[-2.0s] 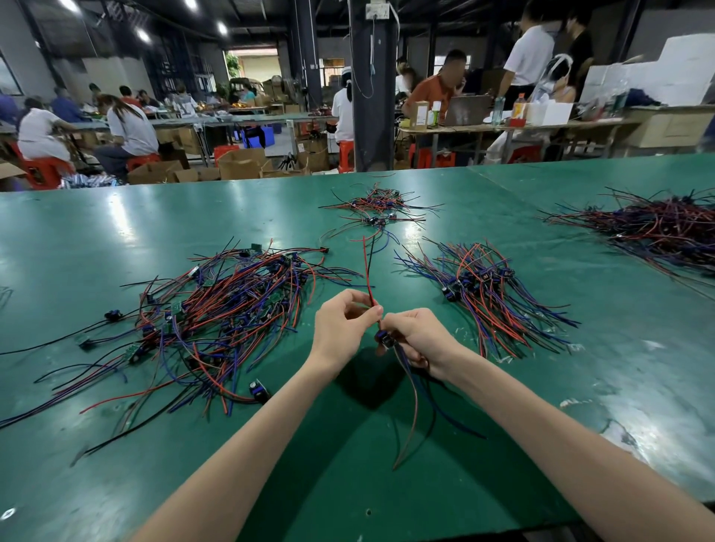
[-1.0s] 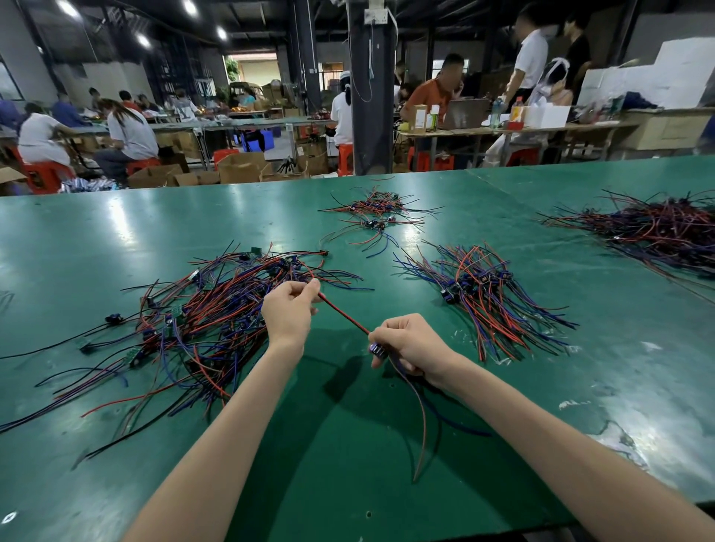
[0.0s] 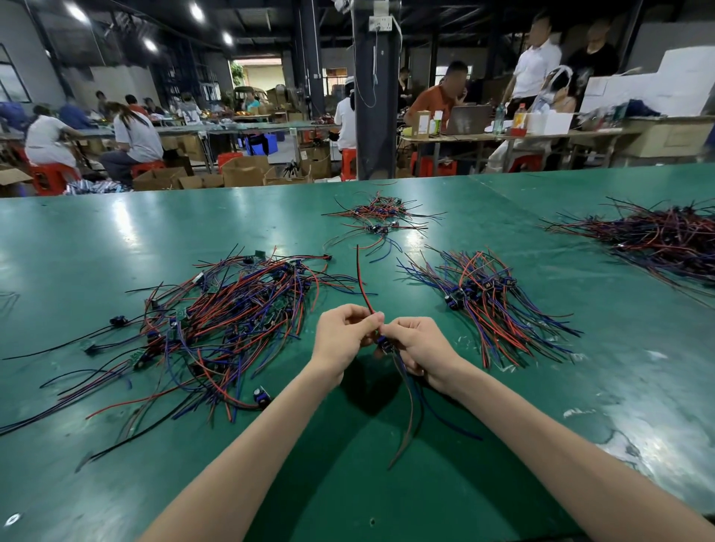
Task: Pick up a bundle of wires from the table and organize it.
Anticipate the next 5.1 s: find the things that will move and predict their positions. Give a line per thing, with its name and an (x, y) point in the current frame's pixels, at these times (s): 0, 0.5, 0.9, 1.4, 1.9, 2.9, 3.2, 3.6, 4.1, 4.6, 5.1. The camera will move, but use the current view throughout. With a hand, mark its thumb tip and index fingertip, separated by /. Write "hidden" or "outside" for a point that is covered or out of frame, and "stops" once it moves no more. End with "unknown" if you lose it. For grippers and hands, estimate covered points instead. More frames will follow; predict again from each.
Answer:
small circuit module with red, black and blue wires: (385, 343) (379, 351) (378, 357) (375, 355) (395, 325) (394, 316) (393, 314) (365, 303) (363, 304) (340, 291) (317, 283)
left hand: (381, 317)/(378, 322) (341, 294)/(337, 303) (313, 283)/(317, 297) (312, 279)/(318, 290) (391, 314)/(392, 329) (401, 332)/(402, 334) (404, 330)/(404, 334) (377, 310)/(381, 314) (381, 311)/(380, 318) (354, 296)/(349, 302) (334, 287)/(326, 291)
right hand: (380, 325)/(385, 340) (373, 337)/(379, 349) (368, 343)/(374, 354) (366, 340)/(369, 354) (389, 310)/(384, 315) (394, 302)/(388, 307) (395, 299)/(386, 308) (370, 318)/(381, 338) (371, 328)/(371, 340) (361, 338)/(359, 345) (363, 344)/(356, 353)

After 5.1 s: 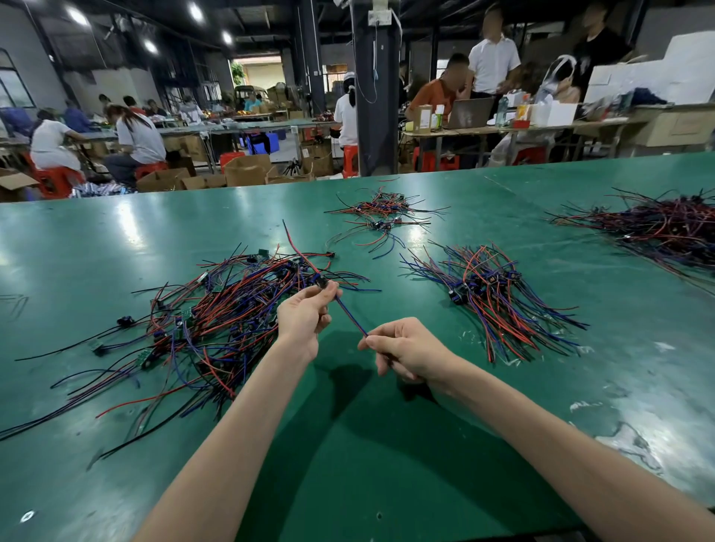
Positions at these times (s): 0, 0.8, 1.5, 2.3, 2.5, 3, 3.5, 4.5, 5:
small circuit module with red, black and blue wires: (321, 280) (315, 279) (367, 297) (335, 287) (328, 287) (317, 286) (323, 292) (476, 288) (480, 287)
left hand: (337, 284)/(329, 287) (329, 283)/(324, 285) (385, 306)/(384, 311) (350, 294)/(346, 296) (343, 293)/(339, 296) (331, 290)/(322, 294) (340, 293)/(339, 298) (352, 296)/(349, 300) (284, 332)/(288, 322)
right hand: (367, 340)/(360, 349) (373, 347)/(360, 356) (376, 321)/(382, 341) (370, 338)/(367, 348) (368, 337)/(365, 348) (366, 343)/(361, 352) (364, 331)/(366, 358) (477, 290)/(470, 288) (477, 302)/(484, 297)

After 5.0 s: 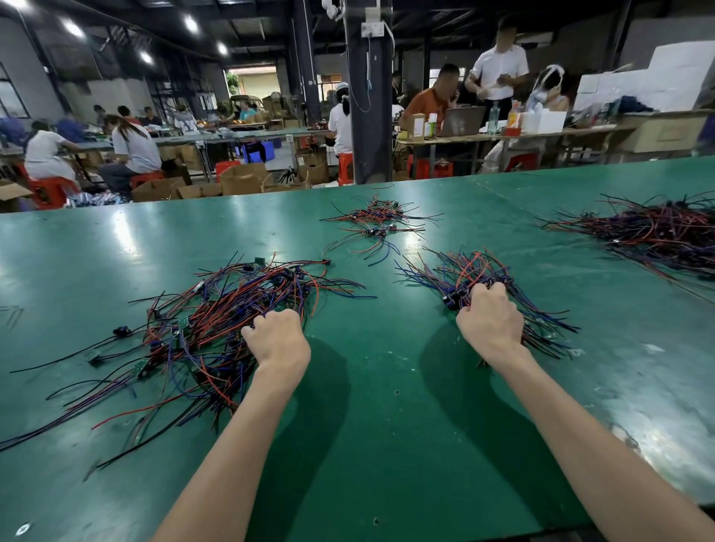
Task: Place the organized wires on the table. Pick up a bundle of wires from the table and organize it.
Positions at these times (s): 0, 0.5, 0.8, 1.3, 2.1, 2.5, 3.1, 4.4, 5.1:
small circuit module with red, black and blue wires: hidden (286, 304) (306, 315) (359, 336) (383, 338) (385, 332) (392, 339) (391, 343) (383, 344)
left hand: (281, 340)/(285, 329) (295, 304)/(295, 303) (339, 298)/(343, 284) (388, 306)/(379, 280) (382, 340)/(384, 337) (385, 329)/(382, 329) (379, 331)/(381, 329) (380, 320)/(387, 323) (377, 315)/(378, 308)
right hand: (471, 308)/(478, 302) (432, 307)/(433, 303) (400, 323)/(395, 320) (349, 354)/(344, 353) (413, 293)/(407, 301) (379, 318)/(380, 321) (383, 319)/(380, 322) (379, 329)/(393, 322) (372, 333)/(369, 342)

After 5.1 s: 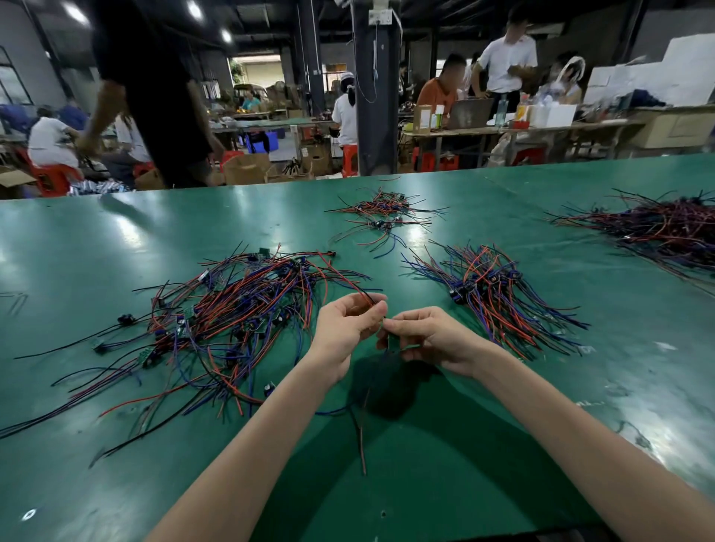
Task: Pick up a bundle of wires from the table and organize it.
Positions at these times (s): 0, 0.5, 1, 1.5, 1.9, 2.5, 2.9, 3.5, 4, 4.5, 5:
small circuit module with red, black and blue wires: (390, 338) (390, 340) (393, 339) (397, 339) (400, 339) (398, 342) (397, 345) (397, 350) (401, 333) (397, 339) (394, 343)
left hand: (384, 308)/(385, 301) (386, 309)/(386, 299) (384, 303)/(386, 298) (385, 303)/(387, 299) (388, 307)/(390, 303) (351, 287)/(353, 303) (323, 276)/(330, 292) (313, 281)/(329, 287) (392, 311)/(395, 313) (371, 301)/(368, 308) (326, 285)/(323, 292)
right hand: (380, 326)/(376, 336) (385, 332)/(379, 335) (385, 327)/(380, 330) (382, 324)/(379, 330) (386, 327)/(384, 332) (382, 327)/(385, 340) (378, 333)/(383, 347) (379, 338)/(385, 349) (388, 317)/(385, 325) (378, 323)/(382, 336) (375, 328)/(381, 343)

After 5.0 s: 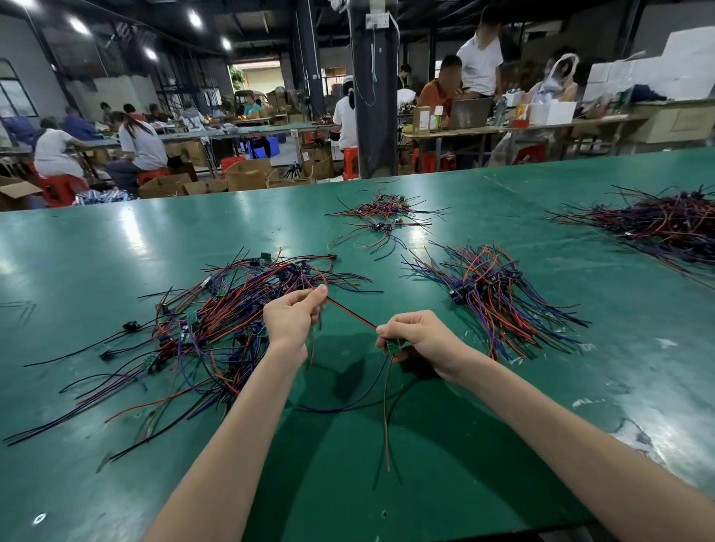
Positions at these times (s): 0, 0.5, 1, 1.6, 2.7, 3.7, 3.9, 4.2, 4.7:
small circuit module with red, black and blue wires: (393, 344) (391, 348) (397, 326) (406, 304) (382, 302) (370, 310) (369, 309) (364, 307) (366, 298)
left hand: (326, 288)/(323, 295) (314, 288)/(320, 294) (366, 296)/(376, 312) (405, 318)/(420, 323) (389, 312)/(395, 316) (371, 295)/(390, 309) (370, 296)/(389, 311) (364, 297)/(386, 313) (388, 306)/(392, 306)
right hand: (375, 330)/(380, 344) (374, 333)/(379, 347) (386, 308)/(382, 320) (409, 288)/(394, 295) (382, 330)/(384, 330) (376, 338)/(374, 336) (375, 338)/(377, 337) (375, 340)/(377, 337) (380, 327)/(371, 326)

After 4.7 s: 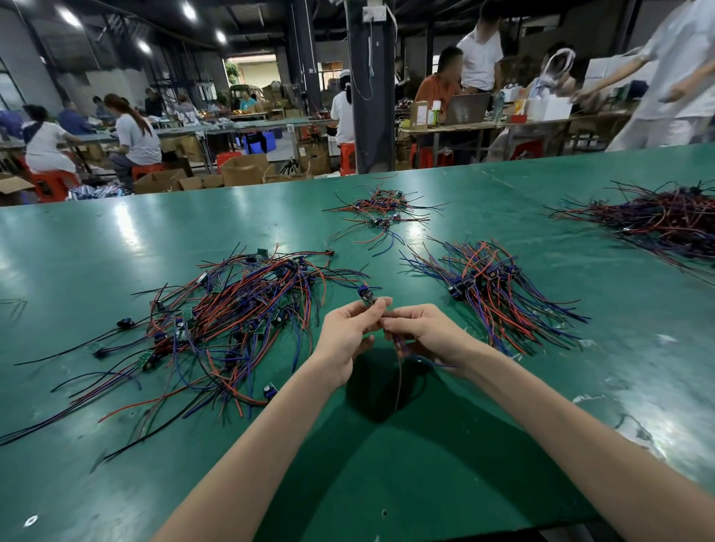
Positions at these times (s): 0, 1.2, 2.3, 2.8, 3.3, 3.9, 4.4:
small circuit module with red, black and blue wires: (365, 294) (303, 284) (358, 293) (312, 286) (311, 283) (305, 279) (328, 285)
left hand: (387, 302)/(392, 302) (323, 284)/(323, 285) (378, 300)/(383, 298) (331, 286)/(334, 287) (329, 282)/(331, 282) (322, 280)/(325, 279) (344, 287)/(349, 286)
right hand: (379, 324)/(370, 323) (361, 356)/(366, 372) (374, 327)/(375, 335) (357, 345)/(361, 350) (370, 336)/(365, 347) (384, 340)/(364, 347) (382, 333)/(373, 347)

